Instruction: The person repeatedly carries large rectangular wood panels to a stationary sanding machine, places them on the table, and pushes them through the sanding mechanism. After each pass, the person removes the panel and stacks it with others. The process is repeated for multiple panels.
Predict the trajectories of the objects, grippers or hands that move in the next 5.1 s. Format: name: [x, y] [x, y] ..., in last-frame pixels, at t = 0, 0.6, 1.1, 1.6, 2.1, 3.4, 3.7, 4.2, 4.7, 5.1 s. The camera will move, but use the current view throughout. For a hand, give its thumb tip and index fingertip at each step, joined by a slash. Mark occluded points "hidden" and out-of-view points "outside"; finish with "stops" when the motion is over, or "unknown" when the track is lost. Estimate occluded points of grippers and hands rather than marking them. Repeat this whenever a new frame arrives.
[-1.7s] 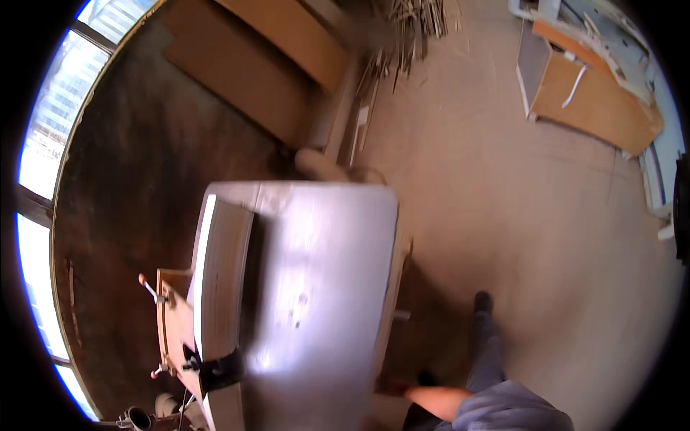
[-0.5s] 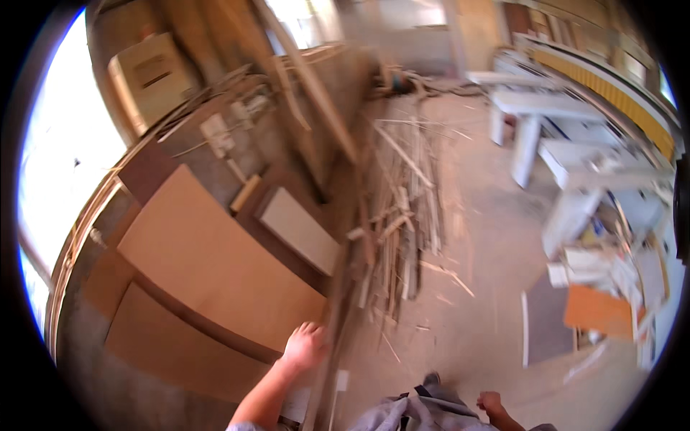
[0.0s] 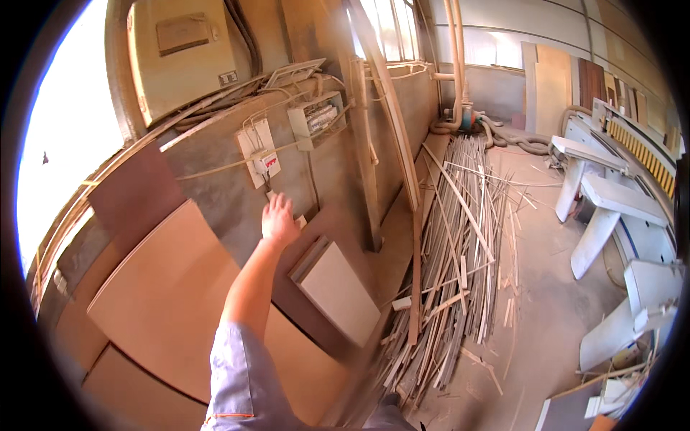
left hand: [295, 223]/[289, 200] [375, 279]/[375, 272] [457, 401]/[455, 397] outside unknown
right hand: [498, 430]/[497, 430] [449, 425]/[451, 425] unknown

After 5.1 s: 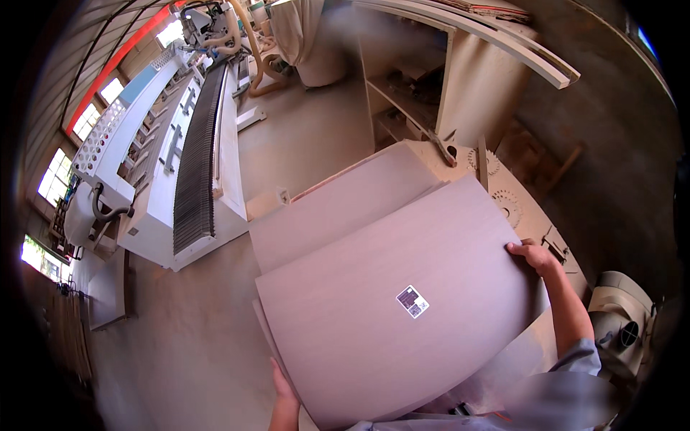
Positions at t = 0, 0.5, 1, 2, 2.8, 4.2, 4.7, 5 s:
stack of pinkish-brown wood panels with a label: [397, 306] [382, 327] [387, 339] [272, 394] [124, 378] [81, 244] [95, 191] [102, 168]
left hand: [275, 357]/[295, 348] [269, 347]/[293, 339] [261, 333]/[286, 331] [220, 376]/[242, 367] [144, 423]/[150, 416] [80, 278]/[84, 275] [91, 213]/[95, 211] [98, 189]/[102, 187]
right hand: [508, 245]/[508, 251] [513, 285]/[514, 287] [529, 292]/[511, 297] [488, 317]/[469, 296] [150, 308]/[155, 311] [104, 211]/[109, 211] [118, 175]/[125, 174] [122, 155]/[128, 154]

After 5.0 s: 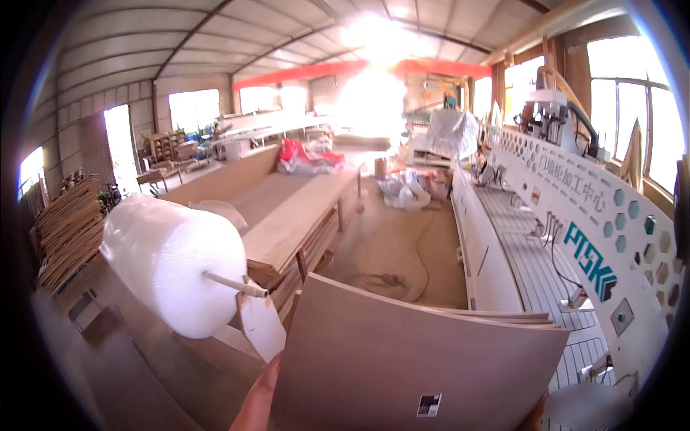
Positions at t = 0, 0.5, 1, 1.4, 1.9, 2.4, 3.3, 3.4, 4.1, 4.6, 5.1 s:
stack of pinkish-brown wood panels with a label: [416, 373] [426, 243] [413, 190] [410, 171] [397, 156] [391, 149] [362, 138] [359, 136] [349, 132] [342, 130] [336, 131]
left hand: [280, 349]/[296, 347] [353, 231]/[354, 236] [362, 188]/[364, 193] [370, 168]/[371, 171] [366, 155]/[368, 156] [365, 147]/[367, 150] [342, 136]/[343, 137] [340, 135]/[341, 136] [332, 132]/[334, 134] [329, 131]/[330, 133] [326, 135]/[327, 136]
right hand: [541, 391]/[528, 381] [507, 264]/[500, 267] [471, 197]/[466, 202] [456, 178]/[451, 181] [435, 160]/[431, 163] unknown

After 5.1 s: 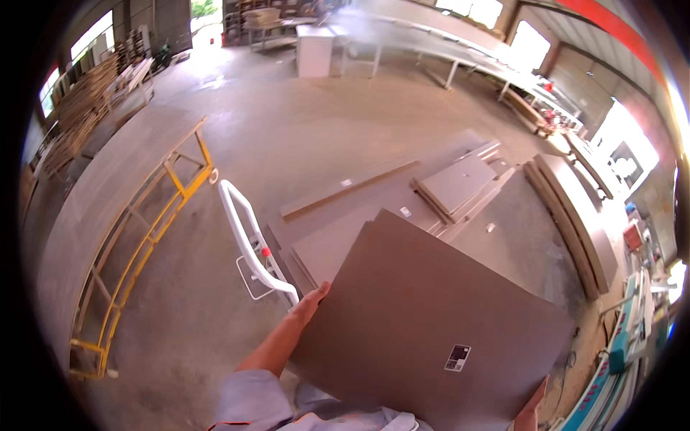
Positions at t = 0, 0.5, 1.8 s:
stack of pinkish-brown wood panels with a label: [436, 332] [410, 272] [372, 248]
left hand: [325, 283]/[344, 292] [313, 279]/[327, 279] [303, 298]/[304, 304]
right hand: [546, 381]/[532, 367] [501, 260]/[488, 265] [427, 208]/[425, 218]

